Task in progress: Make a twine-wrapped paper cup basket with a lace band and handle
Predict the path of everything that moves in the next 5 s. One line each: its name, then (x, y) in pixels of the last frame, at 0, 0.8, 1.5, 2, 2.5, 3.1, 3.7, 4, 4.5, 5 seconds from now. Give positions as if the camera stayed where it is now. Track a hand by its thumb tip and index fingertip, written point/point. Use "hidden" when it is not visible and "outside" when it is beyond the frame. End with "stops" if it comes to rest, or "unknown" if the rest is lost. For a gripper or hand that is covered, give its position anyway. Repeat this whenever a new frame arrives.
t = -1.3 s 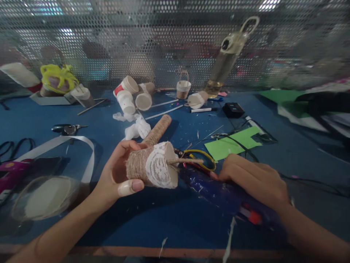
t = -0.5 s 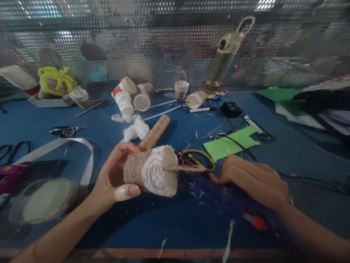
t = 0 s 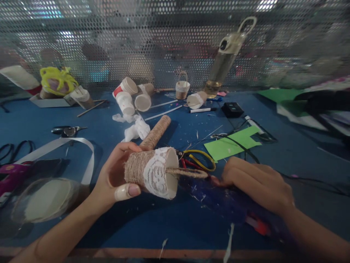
twine-wrapped cup basket with lace and handle: (152, 172) (150, 161) (151, 169) (153, 172) (156, 177) (159, 182) (159, 184) stops
blue hot glue gun: (233, 207) (240, 214) (237, 211) (227, 209) (228, 209) (226, 207) (229, 208) (230, 211) (231, 210) (225, 209)
left hand: (139, 190)/(139, 151) (130, 167)/(139, 143) (130, 162)/(147, 143) (132, 166)/(148, 146) (135, 169)/(152, 149) (141, 174)/(156, 155) (142, 174)/(157, 156) (144, 173)/(158, 156) (146, 173)/(160, 156) (147, 173)/(161, 158)
right hand: (225, 185)/(224, 191) (222, 179)/(227, 197) (218, 175)/(222, 193) (212, 180)/(215, 195) (211, 185)/(213, 195) (209, 178)/(211, 193) (207, 181)/(216, 197) (206, 181)/(216, 198) (207, 182)/(216, 196) (208, 183)/(209, 197)

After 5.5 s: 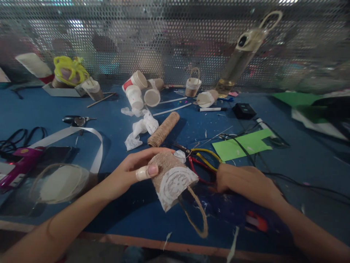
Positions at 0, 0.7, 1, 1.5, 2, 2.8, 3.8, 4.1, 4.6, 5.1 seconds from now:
twine-wrapped cup basket with lace and handle: (172, 180) (171, 178) (172, 176) (171, 176) (171, 175) (171, 173) (171, 172) (174, 171) (173, 164) (169, 161)
blue hot glue gun: (236, 208) (241, 210) (238, 212) (238, 212) (236, 213) hidden (250, 189) (244, 184) (240, 181) (238, 181)
left hand: (160, 167)/(172, 152) (160, 164)/(172, 151) (158, 163)/(170, 150) (158, 163)/(170, 150) (158, 164)/(169, 150) (156, 159)/(169, 148) (156, 149)/(174, 155) (158, 154)/(176, 156) (159, 162)/(171, 172) (155, 149)/(173, 172)
right hand: (216, 184)/(220, 195) (219, 181)/(225, 195) (219, 182)/(223, 196) (220, 182)/(226, 195) (224, 178)/(224, 196) unknown

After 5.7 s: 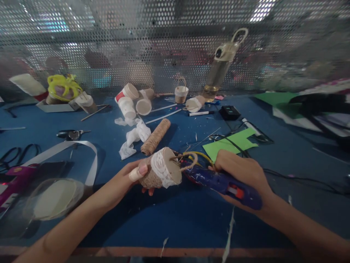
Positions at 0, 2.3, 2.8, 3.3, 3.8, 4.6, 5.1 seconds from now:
twine-wrapped cup basket with lace and handle: (161, 169) (174, 184) (173, 200) (174, 201) (173, 214) (168, 191) (168, 190)
blue hot glue gun: (220, 183) (214, 174) (206, 164) (203, 160) (196, 167) (217, 163) (205, 165)
left hand: (146, 163)/(159, 174) (168, 215)/(168, 174) (164, 235)/(171, 186) (162, 236)/(170, 189) (160, 249)/(171, 197) (160, 222)/(164, 181) (163, 218)/(164, 174)
right hand: (214, 174)/(220, 179) (181, 197)/(185, 165) (194, 172)/(187, 172) (191, 165)/(194, 154) (207, 179)/(195, 163) (227, 171)/(216, 161) (194, 205)/(192, 203)

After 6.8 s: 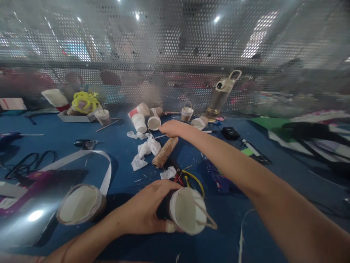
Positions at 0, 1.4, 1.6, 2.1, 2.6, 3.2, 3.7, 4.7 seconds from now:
twine-wrapped cup basket with lace and handle: (186, 210) (201, 245) (199, 242) (200, 243) (194, 240) (190, 232) (190, 229) hidden
blue hot glue gun: (218, 179) (218, 179) (218, 179) (229, 182) (219, 171) (228, 162) (231, 163) (232, 164)
translucent glue stick: hidden (234, 185) (216, 188) (195, 200) (192, 202) (188, 193) (188, 190) hidden
left hand: (182, 230)/(185, 193) outside/(204, 225) outside/(199, 215) outside/(202, 231) outside/(196, 233) outside/(196, 223) outside/(198, 217) unknown

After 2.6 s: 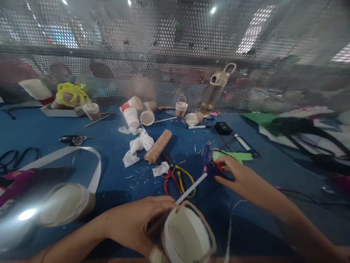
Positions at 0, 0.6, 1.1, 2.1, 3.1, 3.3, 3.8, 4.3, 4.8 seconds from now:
twine-wrapped cup basket with lace and handle: (185, 235) (180, 228) (180, 225) hidden (179, 228) (180, 226) (181, 229) (175, 209) (172, 194)
blue hot glue gun: (212, 164) (221, 156) (224, 157) (226, 159) (229, 164) (226, 164) (233, 145) (220, 155) (211, 159)
translucent glue stick: (183, 197) (180, 189) (179, 186) hidden (178, 190) (177, 189) (188, 187) (247, 203) (238, 222)
left hand: outside/(187, 228) outside/(188, 218) outside/(189, 212) unknown
right hand: (215, 175)/(214, 166) (210, 166)/(212, 162) (209, 168)/(212, 162) (210, 173)/(212, 165) (208, 177)/(211, 179) (209, 177)/(210, 179) (224, 163)/(223, 152) (226, 156)/(217, 155) (215, 175)/(205, 170)

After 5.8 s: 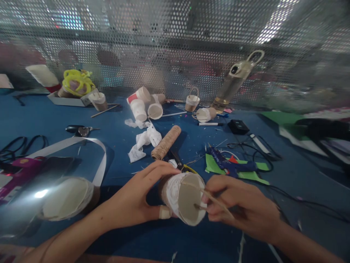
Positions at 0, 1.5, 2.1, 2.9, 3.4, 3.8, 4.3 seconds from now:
twine-wrapped cup basket with lace and handle: (183, 197) (192, 215) (198, 225) (186, 194) (183, 190) stops
left hand: (179, 219)/(183, 176) (179, 258)/(193, 201) outside/(198, 208) (179, 217)/(179, 172) (178, 209)/(177, 169) (176, 204)/(175, 168) (177, 207)/(178, 169)
right hand: (212, 216)/(212, 216) (204, 193)/(199, 182) (201, 193)/(200, 194) (222, 197)/(216, 195) (208, 201)/(207, 198) (207, 199)/(205, 197) (207, 197)/(204, 191)

